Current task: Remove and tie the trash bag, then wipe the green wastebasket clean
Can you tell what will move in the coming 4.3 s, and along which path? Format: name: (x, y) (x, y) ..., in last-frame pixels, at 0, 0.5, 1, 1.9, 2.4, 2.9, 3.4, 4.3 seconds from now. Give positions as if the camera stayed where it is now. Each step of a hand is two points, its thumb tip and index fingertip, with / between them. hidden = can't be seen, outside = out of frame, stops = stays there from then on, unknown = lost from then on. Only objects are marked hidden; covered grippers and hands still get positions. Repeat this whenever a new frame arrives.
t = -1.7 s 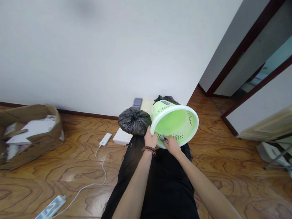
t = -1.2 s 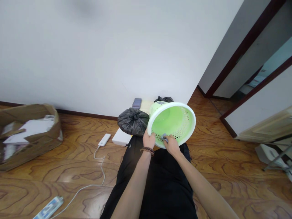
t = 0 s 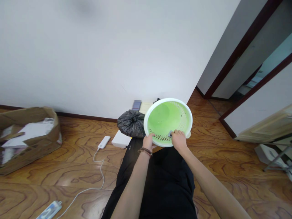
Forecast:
green wastebasket: (168, 122) (171, 123) (172, 124) (171, 123) (173, 123) (173, 123) (173, 124) (175, 124)
small gray cloth: (171, 134) (168, 137) (174, 134) (170, 135) (174, 135) (175, 134) (171, 136) (166, 139)
left hand: (155, 135)/(154, 133) (156, 133)/(156, 134) (159, 136)/(158, 135) (158, 136)/(157, 132) (160, 137)/(159, 133) stops
right hand: (174, 135)/(173, 135) (170, 140)/(168, 137) (178, 137)/(176, 137) (172, 138)/(171, 136) (178, 138)/(176, 136) (178, 136)/(176, 135) (171, 137)/(172, 137) (168, 141)/(165, 138)

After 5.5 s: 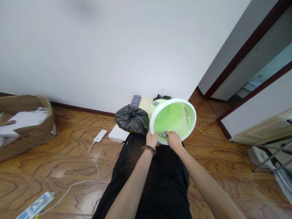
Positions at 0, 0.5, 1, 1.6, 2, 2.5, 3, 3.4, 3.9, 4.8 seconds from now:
small gray cloth: (165, 134) (163, 134) (170, 134) (167, 134) (171, 132) (166, 135) (162, 136) (165, 135) (170, 135) (167, 134)
left hand: (158, 134)/(157, 130) (159, 134)/(158, 131) (158, 134)/(157, 130) (159, 134)/(157, 130) (158, 134)/(157, 130) (158, 133)/(157, 129) (158, 133)/(157, 130) (158, 134)/(157, 130) (158, 134)/(156, 130) (158, 126)/(154, 124)
right hand: (169, 136)/(166, 133) (165, 137)/(164, 135) (173, 135)/(172, 133) (169, 135)/(167, 133) (174, 135)/(172, 133) (170, 137)/(167, 134) (166, 138)/(162, 135) (169, 137)/(165, 135) (173, 137)/(170, 135) (171, 136)/(167, 134)

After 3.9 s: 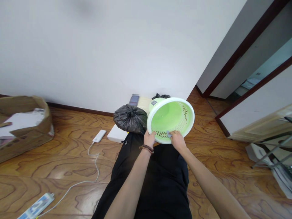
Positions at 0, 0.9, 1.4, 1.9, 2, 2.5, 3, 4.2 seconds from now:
green wastebasket: (170, 120) (172, 118) (172, 114) (171, 118) (171, 116) (173, 121) stops
left hand: (156, 133)/(155, 129) (157, 126)/(153, 124) (157, 123)/(155, 122) (156, 129)/(155, 126) (157, 127)/(154, 125) (156, 131)/(155, 126) (157, 133)/(157, 128) (156, 134)/(156, 129)
right hand: (172, 136)/(169, 134) (170, 135)/(166, 133) (173, 133)/(169, 130) (172, 135)/(168, 132) (173, 134)/(169, 131) (171, 137)/(167, 134) (179, 136)/(175, 133) (173, 137)/(168, 134)

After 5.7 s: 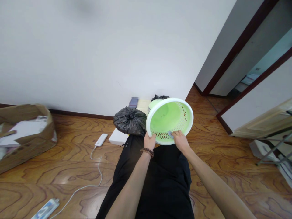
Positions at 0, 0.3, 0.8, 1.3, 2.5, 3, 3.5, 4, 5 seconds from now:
small gray cloth: (170, 134) (165, 137) (176, 131) (163, 137) (161, 136) (166, 136) (169, 135) (170, 135) (160, 135)
right hand: (174, 136)/(170, 134) (169, 139)/(165, 136) (179, 133)/(176, 132) (167, 138)/(163, 137) (163, 140)/(160, 137) (170, 138)/(166, 135) (174, 137)/(170, 134) (173, 136)/(171, 134) (163, 137)/(159, 133)

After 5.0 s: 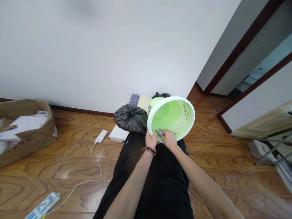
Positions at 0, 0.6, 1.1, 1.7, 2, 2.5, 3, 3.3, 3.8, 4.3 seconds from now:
green wastebasket: (171, 119) (170, 118) (168, 117) (169, 119) (170, 120) (170, 119) (169, 118) (169, 118) (167, 115) (168, 111)
small gray cloth: (161, 133) (168, 132) (169, 130) (169, 132) (167, 134) (170, 131) (170, 130) (164, 132) (166, 128) (169, 123)
left hand: (157, 134)/(155, 130) (157, 132)/(155, 128) (154, 130)/(153, 128) (155, 132)/(155, 130) (156, 133)/(156, 131) (157, 133)/(156, 131) (157, 132)/(156, 130) (156, 132)/(156, 130) (155, 126)/(148, 123) (150, 115)/(138, 113)
right hand: (164, 135)/(160, 131) (171, 133)/(167, 131) (173, 131)/(170, 130) (173, 133)/(170, 132) (169, 136)/(167, 132) (173, 133)/(171, 132) (173, 132)/(170, 131) (167, 134)/(164, 131) (170, 131)/(167, 128) (172, 126)/(170, 125)

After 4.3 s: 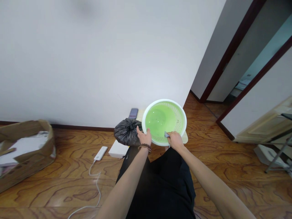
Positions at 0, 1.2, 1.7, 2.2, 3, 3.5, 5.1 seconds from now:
green wastebasket: (164, 122) (169, 125) (170, 128) (171, 130) (171, 128) (171, 129) hidden
small gray cloth: (167, 134) (173, 135) (171, 139) (161, 142) (169, 139) (163, 142) (160, 141)
left hand: (148, 128)/(137, 127) (164, 111)/(160, 110) (166, 113)/(164, 112) (168, 114)/(165, 112) (161, 117)/(161, 113) (163, 117)/(162, 113) unknown
right hand: (170, 137)/(168, 136) (177, 136)/(174, 135) (175, 139)/(173, 140) (164, 143)/(162, 142) (172, 139)/(170, 140) (167, 143)/(165, 142) (162, 143)/(161, 142)

